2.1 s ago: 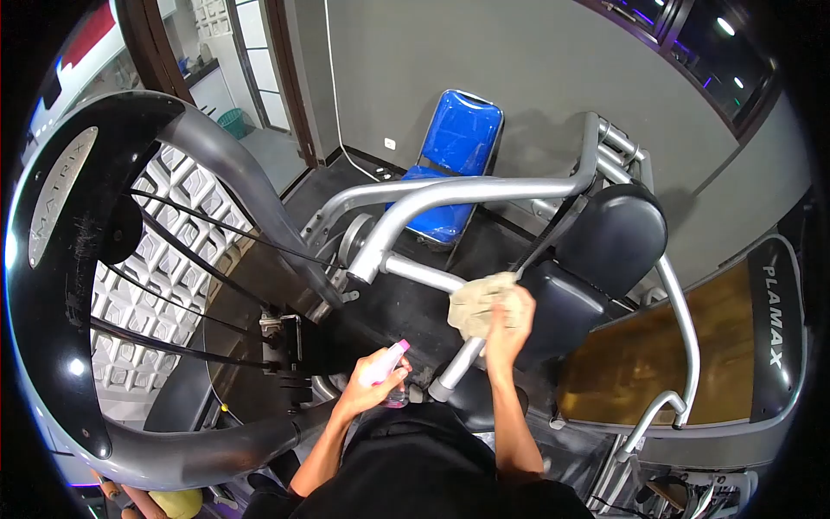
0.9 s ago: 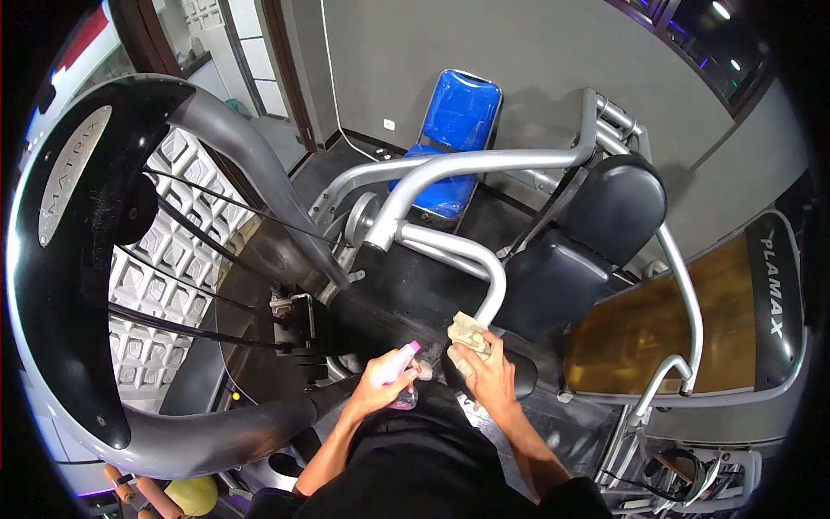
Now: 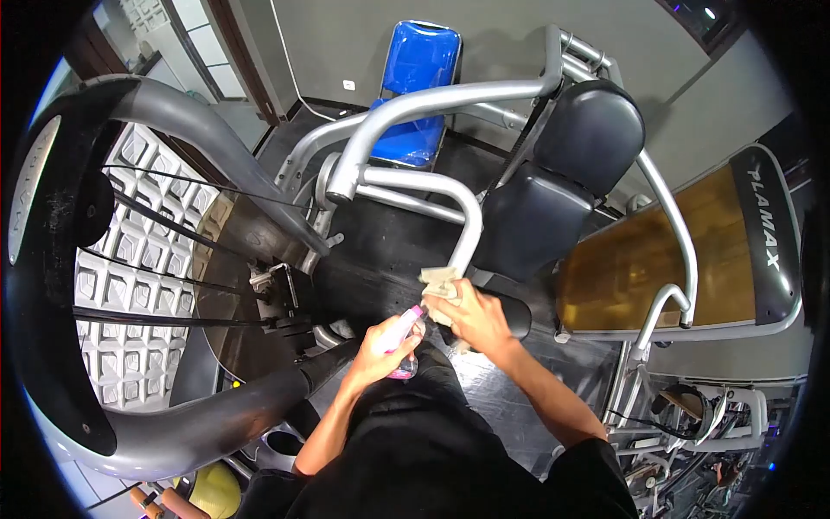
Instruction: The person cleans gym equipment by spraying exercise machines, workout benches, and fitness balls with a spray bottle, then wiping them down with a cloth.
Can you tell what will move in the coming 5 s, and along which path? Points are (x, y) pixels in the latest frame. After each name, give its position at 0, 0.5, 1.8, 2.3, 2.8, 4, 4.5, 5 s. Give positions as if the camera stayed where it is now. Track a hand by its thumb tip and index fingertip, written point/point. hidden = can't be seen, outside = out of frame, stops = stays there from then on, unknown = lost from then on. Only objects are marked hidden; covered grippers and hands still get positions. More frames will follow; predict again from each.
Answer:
clear spray bottle with pink nozzle: (402, 341) (392, 334) (368, 277) (356, 292) (373, 257) (399, 214) (407, 241) (391, 245)
beige cleaning cloth: (441, 291) (440, 295) (429, 200) (368, 161) (341, 147) (456, 78) (523, 77) (482, 80)
left hand: (419, 338)/(420, 332) (408, 331)/(409, 312) (382, 269)/(380, 264) (364, 278)/(360, 270) (388, 244)/(385, 239) (419, 214)/(416, 208) (427, 239)/(424, 232) (412, 241)/(407, 237)
right hand: (454, 301)/(432, 287) (449, 295)/(439, 276) (435, 205)/(413, 199) (370, 163)/(349, 154) (355, 149)/(334, 141) (458, 82)/(452, 76) (520, 91)/(517, 65) (480, 83)/(475, 69)

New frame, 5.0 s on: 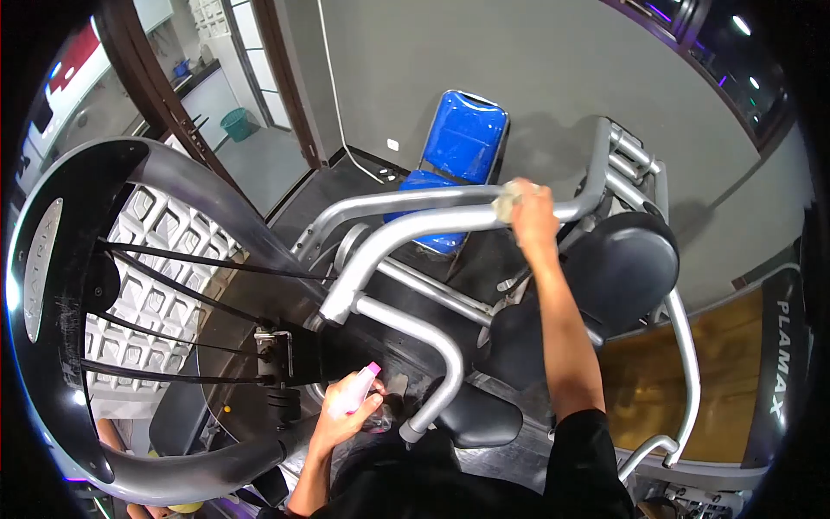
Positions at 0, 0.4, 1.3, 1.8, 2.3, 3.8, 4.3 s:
clear spray bottle with pink nozzle: (361, 396) (349, 359) (342, 437) (373, 499) (347, 515) (498, 517) (564, 502)
beige cleaning cloth: (510, 201) (369, 223) (444, 344) (447, 410) (420, 398) (570, 503) (613, 507)
left hand: (381, 397)/(379, 389) (368, 360)/(367, 353) (358, 431)/(357, 420) (386, 495)/(385, 483) (362, 509)/(359, 500) outside/(513, 514) (572, 505)/(570, 501)
right hand: (506, 206)/(504, 186) (380, 228)/(367, 214) (438, 360)/(422, 343) (447, 418)/(435, 406) (422, 382)/(411, 386) (581, 498)/(586, 486) (628, 510)/(632, 498)

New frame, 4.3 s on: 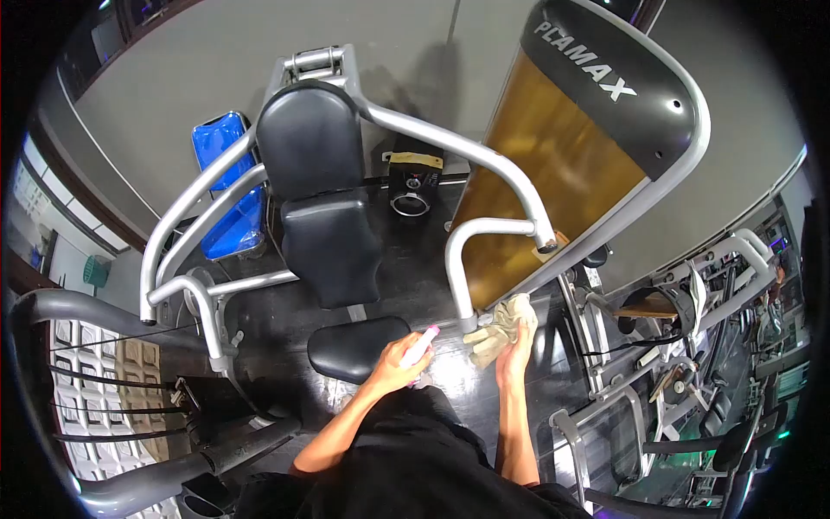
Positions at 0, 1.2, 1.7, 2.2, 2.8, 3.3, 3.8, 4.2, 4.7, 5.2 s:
clear spray bottle with pink nozzle: (416, 356) (425, 334) (428, 356) (421, 356) (417, 358) (450, 334) (485, 312) (495, 311) (513, 314) (510, 320)
beige cleaning cloth: (503, 328) (467, 251) (455, 269) (464, 308) (465, 246) (470, 222) (545, 219) (523, 173) (528, 194) (532, 212)
left hand: (430, 354)/(426, 352) (440, 327)/(437, 327) (441, 348)/(440, 344) (435, 349)/(435, 344) (432, 353)/(432, 347) (463, 328)/(463, 317) (497, 312)/(496, 288) (506, 312)/(505, 288) (525, 312)/(524, 295) (522, 320)/(522, 304)
right hand: (526, 319)/(523, 305) (471, 268)/(455, 247) (466, 282)/(447, 263) (469, 319)/(451, 303) (478, 261)/(470, 237) (480, 243)/(474, 216) (547, 226)/(544, 204) (526, 187)/(523, 170) (530, 198)/(527, 184) (534, 226)/(532, 206)

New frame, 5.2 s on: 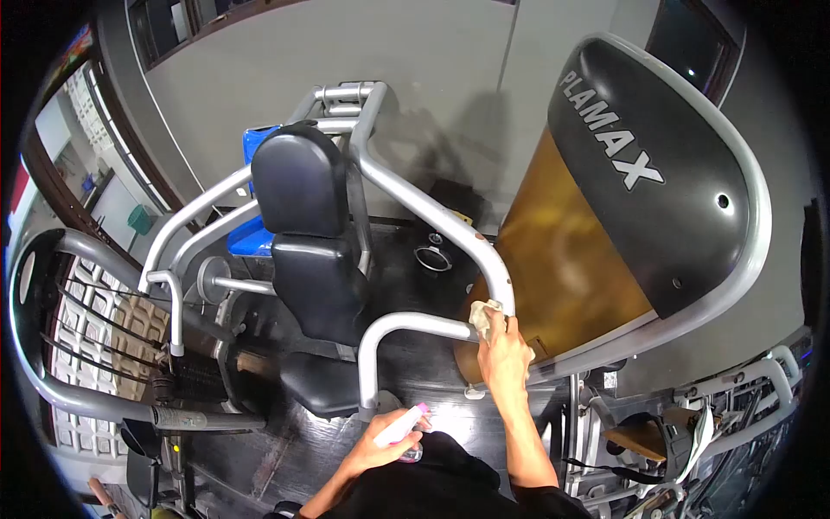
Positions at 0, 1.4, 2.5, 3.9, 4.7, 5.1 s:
clear spray bottle with pink nozzle: (403, 431) (390, 418) (378, 424) (383, 433) (378, 428) (363, 424)
beige cleaning cloth: (488, 319) (519, 344) (518, 285) (515, 282) (481, 238) (402, 203)
left hand: (418, 436)/(426, 420) (400, 422)/(409, 403) (390, 428)/(397, 411) (398, 435)/(402, 417) (392, 431)/(395, 412) (379, 423)/(378, 413)
right hand: (486, 336)/(489, 312) (518, 365)/(517, 335) (520, 272)/(506, 270) (469, 282)/(473, 281) (433, 246)/(433, 245) (386, 200)/(377, 201)

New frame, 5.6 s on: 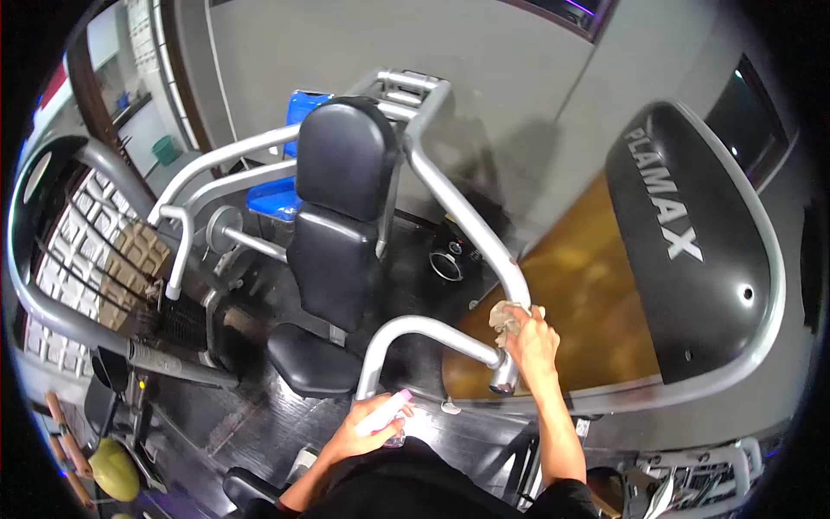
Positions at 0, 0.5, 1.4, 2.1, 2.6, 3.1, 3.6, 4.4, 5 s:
clear spray bottle with pink nozzle: (386, 418) (395, 415) (296, 383) (243, 323) (239, 320) (241, 293) (298, 244) (364, 193) (349, 179)
beige cleaning cloth: (507, 320) (515, 372) (473, 225) (465, 314) (444, 313) (446, 313) (477, 241) (444, 215) (415, 101)
left hand: (400, 422)/(408, 410) (407, 422)/(418, 405) (312, 387)/(315, 365) (256, 330)/(264, 314) (250, 327)/(259, 312) (252, 298)/(262, 284) (309, 249)/(321, 238) (377, 195)/(383, 188) (362, 180)/(370, 175)
right hand: (510, 336)/(509, 310) (529, 363)/(538, 348) (476, 216)/(478, 200) (468, 318)/(475, 301) (450, 321)/(453, 297) (456, 309)/(466, 296) (477, 236)/(478, 220) (448, 227)/(436, 208) (419, 101)/(418, 93)

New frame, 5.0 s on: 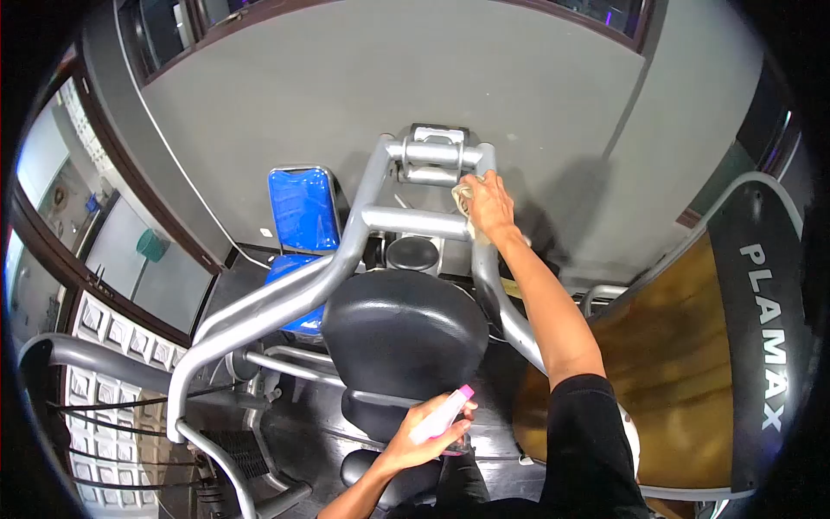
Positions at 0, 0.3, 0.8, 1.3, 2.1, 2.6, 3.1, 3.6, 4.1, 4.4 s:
clear spray bottle with pink nozzle: (445, 422) (427, 421) (394, 418) (399, 414) (418, 427) (313, 355) (293, 397) (307, 435) (318, 485) (314, 511)
beige cleaning cloth: (466, 200) (481, 240) (379, 224) (501, 243) (477, 219) (404, 231) (410, 235) (398, 244) (311, 292) (350, 289)
left hand: (467, 424)/(472, 406) (448, 425)/(454, 407) (417, 416)/(418, 399) (422, 418)/(425, 400) (440, 431)/(443, 411) (337, 350)/(334, 325) (307, 394)/(307, 377) (323, 430)/(323, 413) (336, 484)/(333, 467) (329, 509)/(329, 495)
right hand: (472, 199)/(466, 184) (487, 242)/(472, 224) (388, 224)/(360, 221) (495, 226)/(484, 211) (486, 232)/(475, 214) (412, 236)/(387, 228) (423, 251)/(405, 239) (387, 242)/(377, 233) (315, 314)/(304, 310) (389, 300)/(342, 300)

